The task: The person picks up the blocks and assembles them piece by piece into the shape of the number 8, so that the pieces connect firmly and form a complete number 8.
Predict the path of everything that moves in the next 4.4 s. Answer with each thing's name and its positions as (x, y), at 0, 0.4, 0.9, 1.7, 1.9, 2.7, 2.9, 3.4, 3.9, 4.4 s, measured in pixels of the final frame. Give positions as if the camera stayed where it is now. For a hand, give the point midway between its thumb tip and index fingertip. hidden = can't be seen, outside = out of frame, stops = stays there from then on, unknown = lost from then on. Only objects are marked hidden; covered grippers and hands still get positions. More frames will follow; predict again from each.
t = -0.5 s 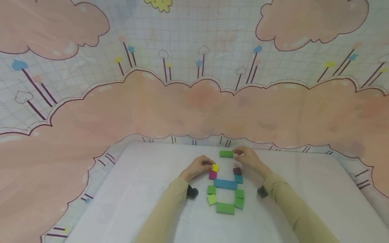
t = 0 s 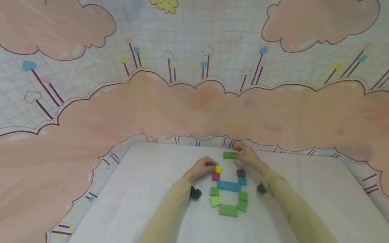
green rectangular block: (230, 155) (230, 155) (230, 155) (230, 155) (230, 156) (229, 159) (229, 161) (230, 164) stops
right hand: (229, 152) (226, 154) (227, 154) (226, 155) (227, 156) (226, 159) (226, 160) (226, 163) stops

